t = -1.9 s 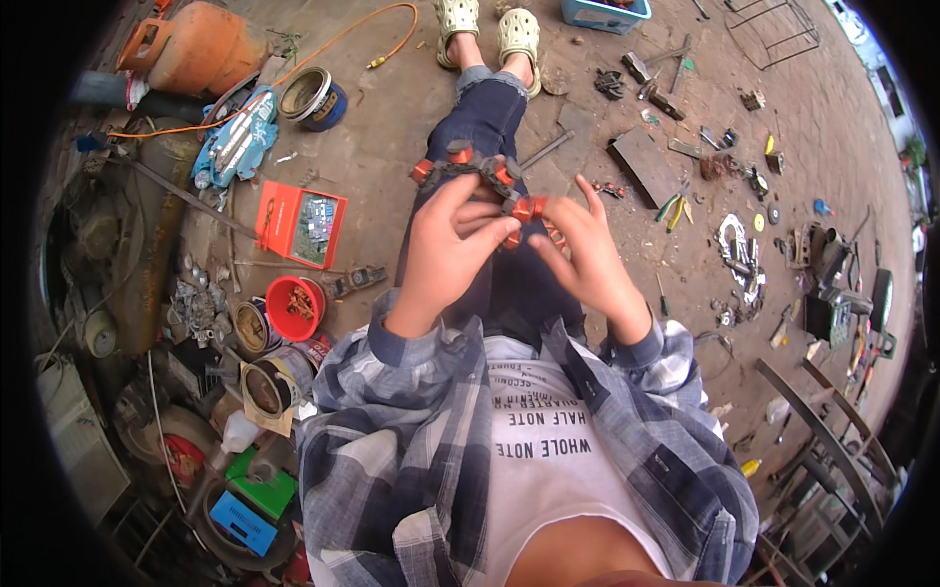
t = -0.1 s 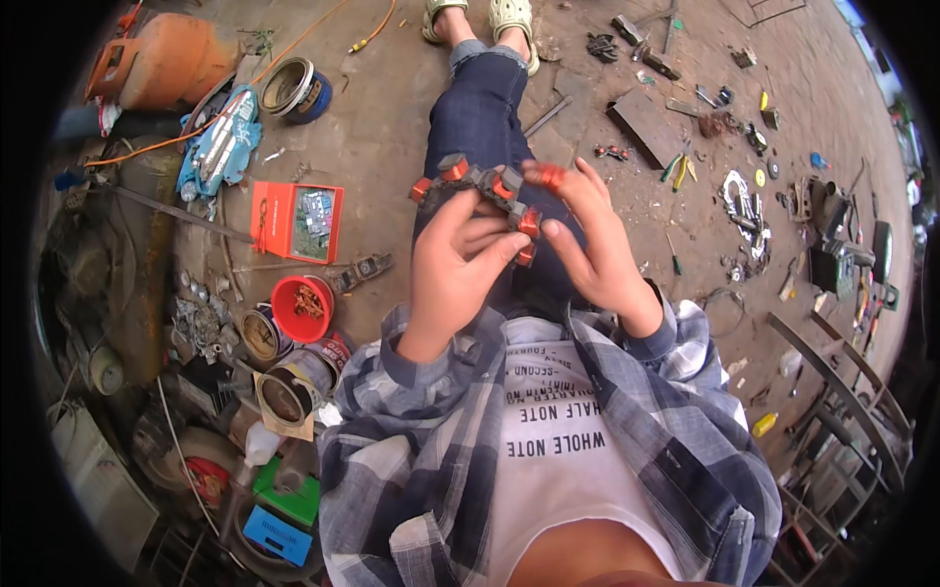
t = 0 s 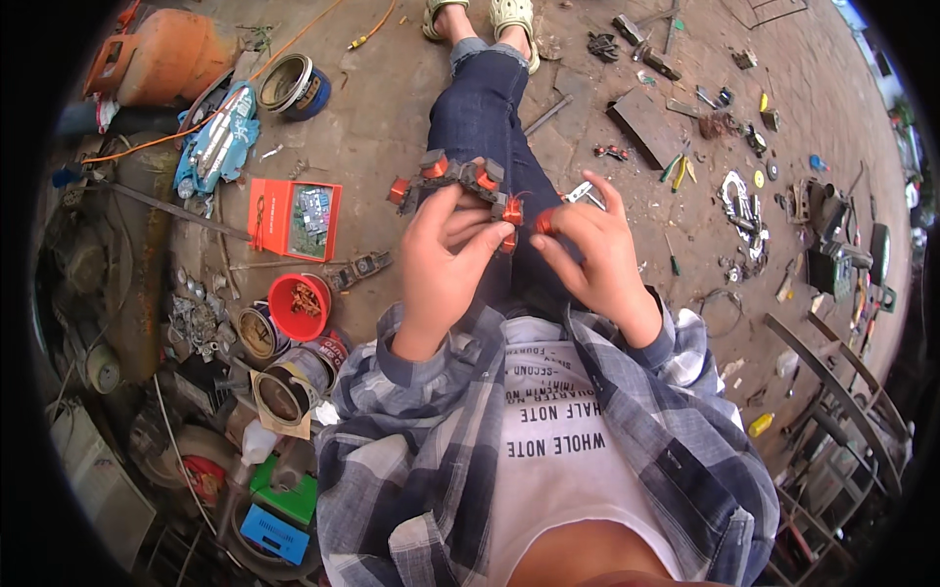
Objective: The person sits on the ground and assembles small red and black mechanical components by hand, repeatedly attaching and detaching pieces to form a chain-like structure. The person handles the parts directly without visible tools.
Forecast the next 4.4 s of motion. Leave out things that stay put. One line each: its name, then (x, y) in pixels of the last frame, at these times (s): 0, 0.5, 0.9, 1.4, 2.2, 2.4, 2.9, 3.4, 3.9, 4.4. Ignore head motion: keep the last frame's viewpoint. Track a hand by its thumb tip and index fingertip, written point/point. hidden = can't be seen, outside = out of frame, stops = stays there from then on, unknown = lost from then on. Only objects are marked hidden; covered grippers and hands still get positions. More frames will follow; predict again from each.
curved stator segment with copper coils: (467, 176) (492, 191) (493, 185) (492, 184) (498, 191) (460, 174) (458, 196) (449, 184) (399, 212) (436, 211)
bundle of copper wire: (545, 223) (575, 217) (640, 177) (585, 247) (594, 181) (554, 248) (611, 159) (669, 236) (808, 186) (736, 174)
left hand: (504, 228)/(490, 190) (521, 244)/(511, 190) (519, 237)/(504, 192) (520, 238)/(503, 174) (520, 246)/(511, 196) (500, 223)/(486, 186) (484, 241)/(470, 187) (477, 231)/(463, 193) (411, 231)/(400, 178) (454, 240)/(434, 166)
right hand: (542, 244)/(545, 227) (578, 213)/(573, 228) (644, 228)/(608, 200) (597, 287)/(578, 253) (586, 204)/(595, 195) (561, 264)/(565, 256) (610, 177)/(613, 170) (697, 267)/(669, 256) (823, 207)/(827, 202) (763, 181)/(745, 179)

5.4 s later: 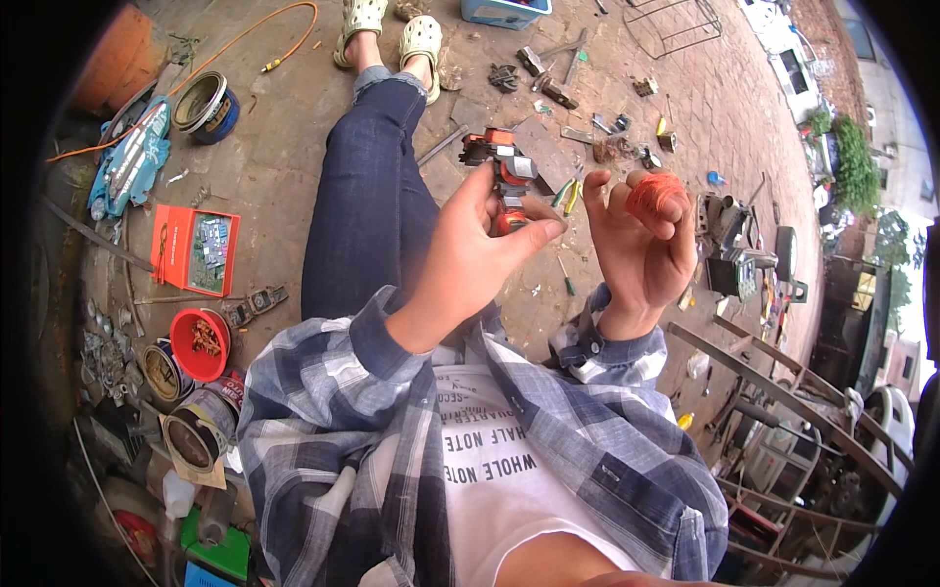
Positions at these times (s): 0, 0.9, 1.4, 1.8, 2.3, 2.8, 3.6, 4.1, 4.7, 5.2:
curved stator segment with copper coils: (505, 169) (486, 175) (478, 175) (475, 176) (467, 186) (456, 179) (414, 172) (410, 171) (405, 170) (403, 168)
bundle of copper wire: (656, 195) (583, 183) (556, 244) (573, 208) (559, 203) (527, 223) (536, 229) (533, 234) (560, 217) (551, 245)
left hand: (551, 227)/(535, 171) (525, 226)/(512, 172) (515, 226)/(502, 171) (511, 242)/(505, 173) (482, 263)/(491, 165) (465, 254)/(471, 161) (443, 240)/(445, 163) (434, 231)/(437, 161) (441, 225)/(431, 163) (436, 217)/(433, 164)
right hand: (693, 199)/(677, 199) (583, 227)/(555, 193) (578, 244)/(567, 267) (605, 205)/(581, 223) (546, 219)/(537, 210) (503, 243)/(516, 231) (527, 243)/(521, 246) (534, 247)/(528, 253) (583, 222)/(565, 238) (568, 247)/(558, 266)

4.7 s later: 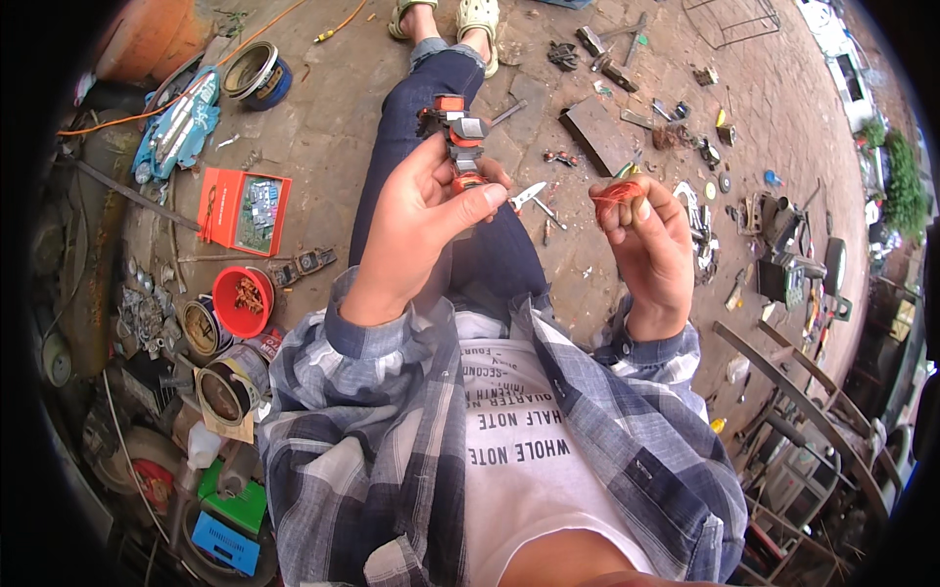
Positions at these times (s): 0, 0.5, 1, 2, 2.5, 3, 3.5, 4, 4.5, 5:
curved stator segment with copper coils: (463, 135) (461, 133) (536, 158) (514, 142) (524, 144) (500, 164) (512, 166) (497, 161) (497, 160) (475, 133)
bundle of copper wire: (618, 194) (607, 221) (635, 125) (561, 220) (571, 224) (599, 236) (615, 170) (569, 182) (571, 186) (623, 226)
left hand: (497, 191)/(490, 131) (492, 183)/(491, 131) (568, 226)/(560, 172) (521, 225)/(515, 153) (529, 230)/(525, 162) (497, 190)/(520, 138) (541, 227)/(536, 176) (534, 228)/(514, 177) (532, 225)/(515, 171) (515, 193)/(499, 145)
right hand: (641, 200)/(622, 216) (625, 225)/(613, 244) (634, 135)/(617, 122) (557, 240)/(566, 237) (579, 234)/(571, 243) (635, 233)/(604, 245) (663, 170)/(643, 164) (557, 207)/(563, 198) (562, 206)/(563, 192) (680, 231)/(648, 227)

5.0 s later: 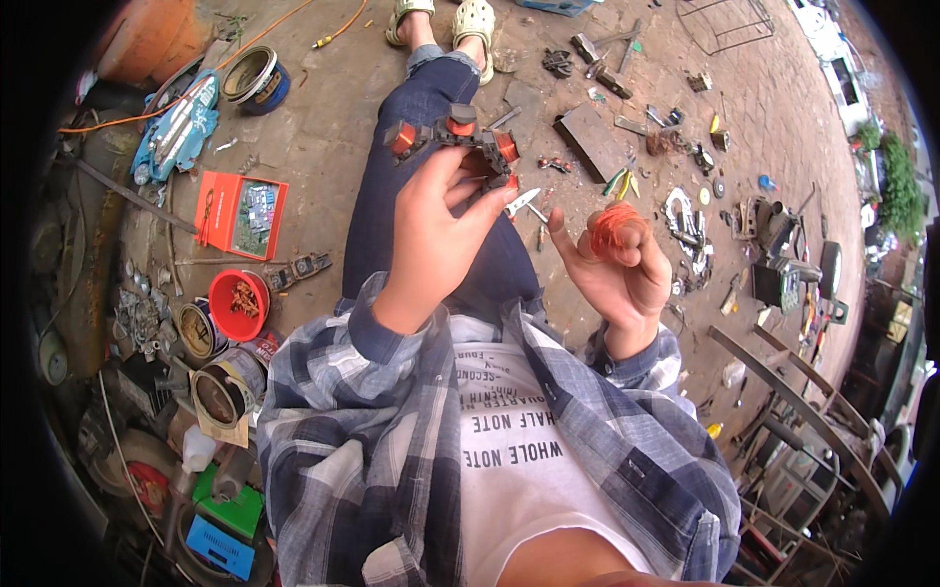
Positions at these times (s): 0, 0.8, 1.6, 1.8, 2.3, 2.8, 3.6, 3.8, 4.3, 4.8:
curved stator segment with copper coils: (467, 138) (478, 163) (476, 150) (477, 151) (474, 153) (472, 159) (453, 176) (477, 187) (490, 186) (471, 153)
bundle of copper wire: (613, 227) (552, 191) (596, 229) (602, 182) (626, 219) (605, 252) (644, 131) (634, 136) (573, 135) (606, 221)
left hand: (506, 196)/(490, 150) (518, 204)/(504, 157) (503, 191)/(498, 133) (517, 201)/(509, 143) (475, 173)/(484, 139) (440, 162)/(469, 133) (443, 194)/(459, 156) (493, 227)/(496, 179) (506, 244)/(510, 189) (491, 203)/(491, 158)
right hand: (669, 231)/(637, 228) (537, 207)/(550, 199) (632, 229)/(604, 244) (621, 240)/(587, 185) (678, 185)/(647, 229) (658, 212)/(627, 255) (673, 156)/(661, 128) (666, 140)/(658, 117) (565, 148)/(562, 143) (635, 223)/(610, 244)

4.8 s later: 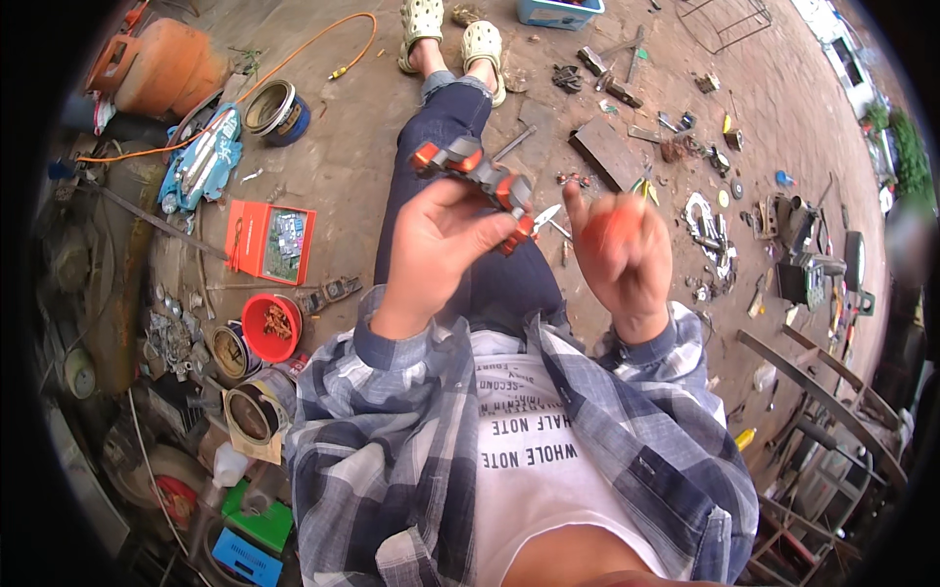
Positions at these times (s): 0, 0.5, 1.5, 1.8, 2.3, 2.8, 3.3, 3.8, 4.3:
curved stator segment with copper coils: (485, 176) (476, 176) (488, 178) (467, 161) (474, 167) (463, 164) (448, 166) (449, 169) (453, 191)
bundle of copper wire: (613, 230) (547, 205) (598, 212) (566, 262) (581, 279) (538, 171) (520, 204) (562, 203) (550, 206)
left hand: (506, 222)/(504, 179) (507, 224)/(499, 176) (497, 207)/(504, 180) (491, 186)/(490, 162) (466, 172)/(479, 156) (490, 181)/(481, 165) (469, 179)/(461, 162) (430, 173)/(448, 156) (504, 217)/(490, 182)
right hand: (639, 230)/(618, 252) (538, 221)/(551, 218) (631, 189)/(608, 214) (589, 256)/(574, 272) (613, 274)/(597, 292) (532, 209)/(524, 180) (510, 219)/(524, 215) (554, 218)/(546, 217) (547, 218)/(536, 221)

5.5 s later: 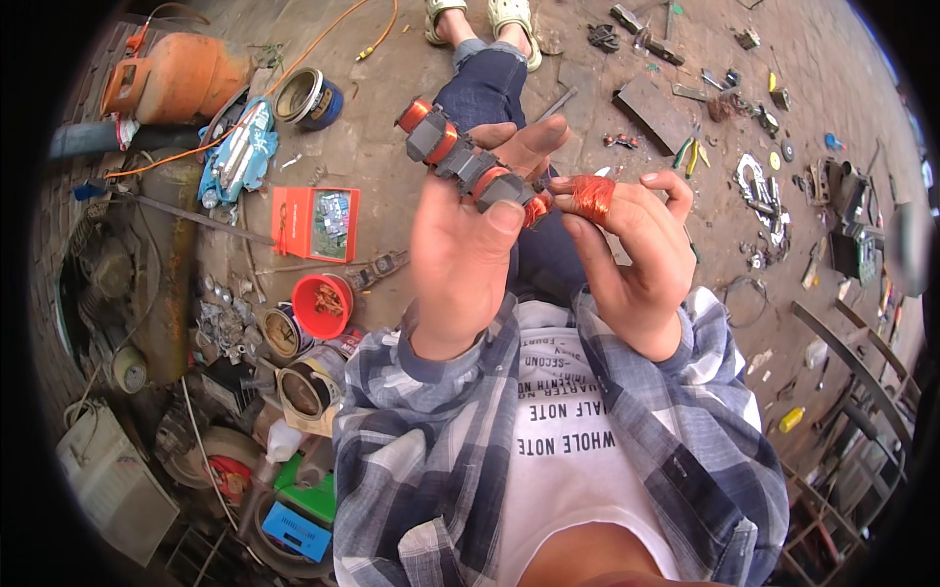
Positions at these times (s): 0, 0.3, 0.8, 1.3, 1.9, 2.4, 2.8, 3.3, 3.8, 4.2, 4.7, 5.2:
curved stator segment with copper coils: (470, 161) (472, 150) (492, 145) (493, 145) (427, 145) (437, 161) (508, 151) (499, 151) (507, 150) (512, 152) (501, 146) (521, 152)
bundle of copper wire: (590, 198) (574, 192) (580, 173) (615, 155) (663, 173) (684, 145) (630, 159) (602, 166) (587, 180) (589, 196) (598, 199) (620, 157)
left hand: (511, 202)/(506, 120) (528, 178)/(502, 115) (520, 171)/(508, 125) (511, 176)/(515, 123) (440, 162)/(439, 118) (461, 175)/(450, 131) (582, 200)/(545, 131) (561, 183)/(538, 138) (569, 184)/(544, 140) (568, 189)/(548, 153) (553, 178)/(536, 145) (576, 182)/(555, 150)
right hand: (566, 225)/(580, 209) (543, 226)/(566, 211) (560, 193)/(578, 185) (596, 174)/(603, 164) (652, 187)/(650, 184) (684, 158)/(675, 149) (632, 173)/(620, 172) (610, 187)/(587, 178) (574, 211)/(578, 185) (576, 222)/(581, 204) (608, 214)/(586, 215) (619, 175)/(597, 164)

